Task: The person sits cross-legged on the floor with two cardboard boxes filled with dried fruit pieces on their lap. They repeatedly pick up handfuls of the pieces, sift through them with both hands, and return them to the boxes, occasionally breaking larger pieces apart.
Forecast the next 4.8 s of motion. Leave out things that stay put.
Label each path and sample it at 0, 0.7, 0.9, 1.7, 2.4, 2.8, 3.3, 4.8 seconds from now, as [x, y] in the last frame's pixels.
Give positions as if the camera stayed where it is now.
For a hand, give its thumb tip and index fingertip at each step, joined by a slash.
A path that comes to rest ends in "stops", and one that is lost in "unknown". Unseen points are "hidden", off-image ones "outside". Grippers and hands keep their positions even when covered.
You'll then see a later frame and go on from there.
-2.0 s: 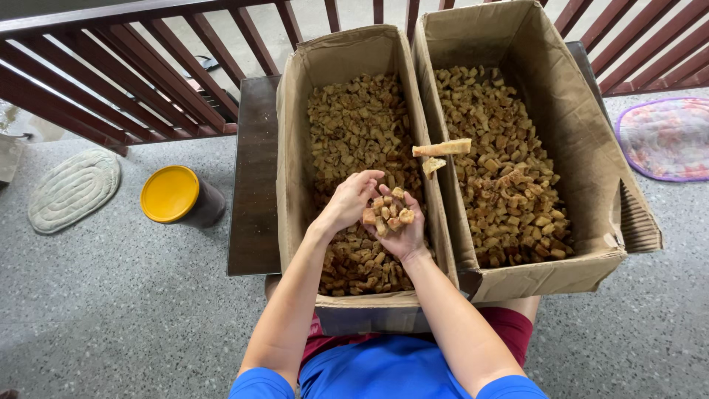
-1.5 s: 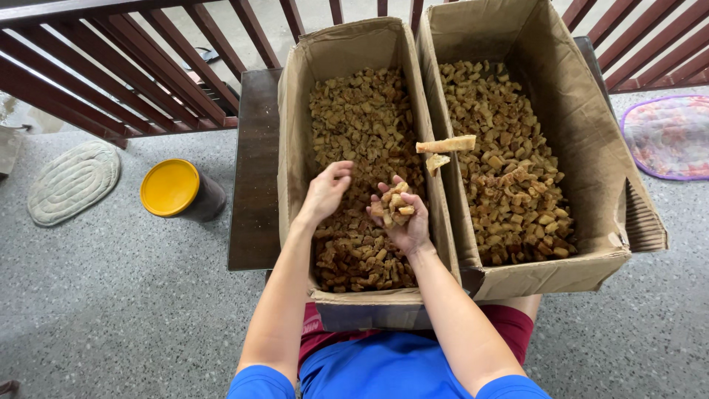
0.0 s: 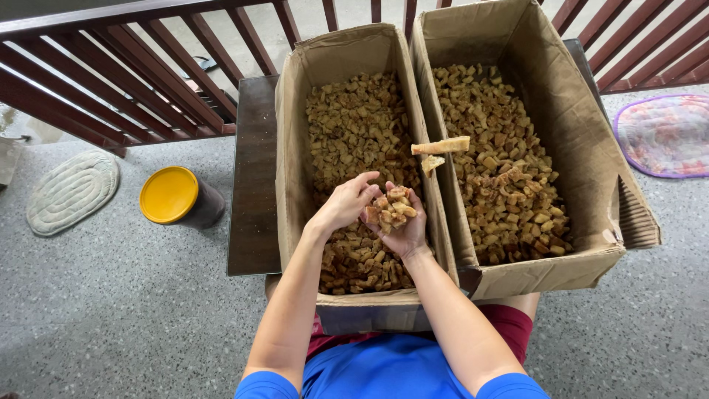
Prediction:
handful of dried fruit pieces: [391, 208] [400, 203] [466, 195] hidden hidden hidden hidden hidden
left hand: [376, 187]/[377, 174] [396, 202]/[391, 187] [449, 189]/[455, 175] [506, 187]/[500, 161] [348, 234]/[343, 222] [351, 215]/[355, 207] [351, 209]/[356, 202] [330, 204]/[343, 204]
right hand: [410, 189]/[388, 184] [412, 192]/[393, 186] [487, 184]/[466, 171] [526, 119]/[509, 119] [359, 217]/[351, 207] [363, 204]/[353, 205] [367, 207]/[361, 201] [373, 200]/[365, 195]

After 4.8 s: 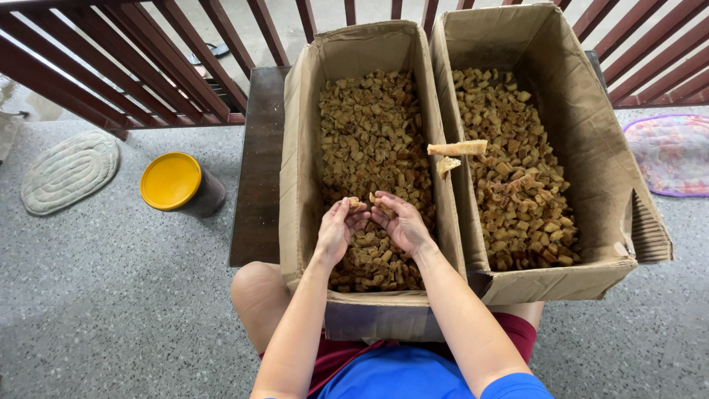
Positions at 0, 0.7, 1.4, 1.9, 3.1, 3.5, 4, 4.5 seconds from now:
handful of dried fruit pieces: [374, 204] [403, 209] [379, 210] [377, 207] [377, 211] [389, 211] [379, 213] [374, 214]
left hand: [344, 199]/[357, 200] [370, 253]/[362, 228] [359, 194]/[365, 195] [348, 192]/[363, 194] [354, 193]/[361, 194] [365, 190]/[387, 188] [364, 198]/[369, 189] [351, 192]/[362, 198]
right hand: [388, 198]/[379, 193] [411, 185]/[404, 196] [390, 193]/[378, 196] [384, 198]/[375, 194] [383, 199]/[375, 193] [406, 190]/[388, 194] [385, 198]/[372, 198] [375, 202]/[368, 202]

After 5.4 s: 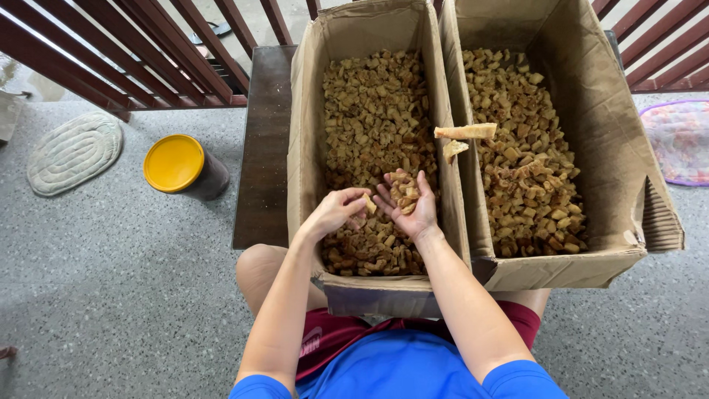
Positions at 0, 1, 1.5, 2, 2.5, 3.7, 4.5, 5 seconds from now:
handful of dried fruit pieces: [404, 192] [402, 192] [395, 193] [391, 200] [383, 201] [387, 204] stops
left hand: [367, 200]/[372, 191] [343, 231]/[342, 210] [349, 193]/[360, 193] [378, 189]/[385, 180] [353, 186]/[365, 179] [370, 194]/[376, 187] [350, 179]/[354, 166] [394, 196]/[392, 183]
right hand: [423, 173]/[400, 172] [419, 172]/[402, 174] [417, 171]/[394, 169] [408, 172]/[381, 176] [392, 179]/[381, 176] [397, 176]/[385, 185] [410, 174]/[385, 177] [411, 174]/[382, 174]

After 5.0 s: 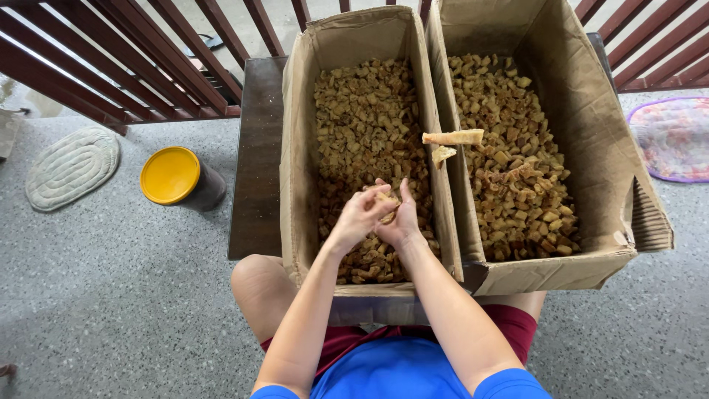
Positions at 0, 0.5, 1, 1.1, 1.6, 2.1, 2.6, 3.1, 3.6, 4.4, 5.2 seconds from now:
handful of dried fruit pieces: [388, 207] [391, 198] [375, 206] [369, 208] [375, 216] [382, 206] [386, 205] [387, 203] [405, 200] [407, 198] [393, 203]
left hand: [389, 203]/[388, 189] [390, 221]/[387, 201] [356, 198]/[365, 189] [356, 200]/[361, 190] [371, 205]/[369, 188] [365, 201]/[369, 185] [352, 190]/[360, 176] [351, 171]/[357, 157] [343, 184]/[333, 158] [367, 217]/[361, 201] [380, 200]/[387, 179]
right hand: [407, 180]/[378, 181] [415, 179]/[385, 177] [388, 183]/[375, 189] [376, 193]/[367, 192] [377, 192]/[366, 195] [396, 181]/[377, 187] [401, 182]/[380, 181] [410, 179]/[384, 181] [426, 184]/[407, 181] [429, 182]/[409, 180] [413, 181]/[386, 180]

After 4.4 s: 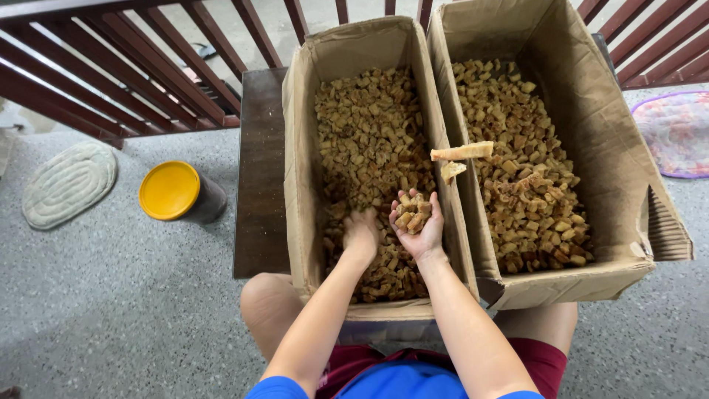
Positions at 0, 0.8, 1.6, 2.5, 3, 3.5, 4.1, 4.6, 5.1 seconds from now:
handful of dried fruit pieces: [412, 212] [398, 218] [397, 218] [399, 220] [410, 209] [533, 157] hidden hidden hidden
left hand: [371, 230]/[364, 213] [385, 217]/[392, 195] [367, 197]/[378, 197] [388, 208]/[397, 189] [408, 202]/[399, 185] [532, 136]/[529, 140] [452, 24]/[448, 19] [390, 190]/[367, 168] [382, 224]/[375, 211]
right hand: [435, 194]/[414, 193] [418, 195]/[390, 194] [415, 192]/[392, 192] [413, 193]/[387, 194] [420, 194]/[399, 193] [543, 145]/[527, 143] [580, 58]/[567, 70] [478, 138]/[482, 134] [400, 161]/[408, 136]

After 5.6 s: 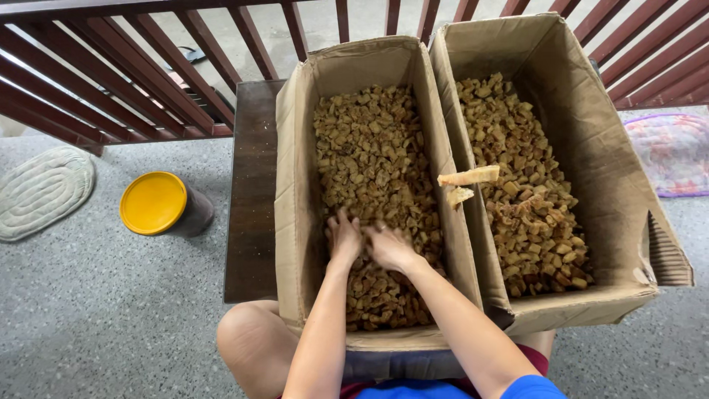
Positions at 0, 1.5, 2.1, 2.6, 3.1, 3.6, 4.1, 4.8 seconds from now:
left hand: [355, 218]/[342, 207] [365, 216]/[351, 205] [364, 237]/[353, 222] [377, 237]/[360, 225] [363, 233]/[367, 228] [358, 232]/[363, 225] [357, 237]/[358, 220] [328, 225]/[366, 215]
right hand: [368, 242]/[370, 224] [374, 222]/[383, 194] [413, 261]/[402, 226] [381, 279]/[389, 232] [392, 267]/[386, 222] [413, 225]/[396, 220] [408, 226]/[384, 227] [403, 226]/[386, 231]

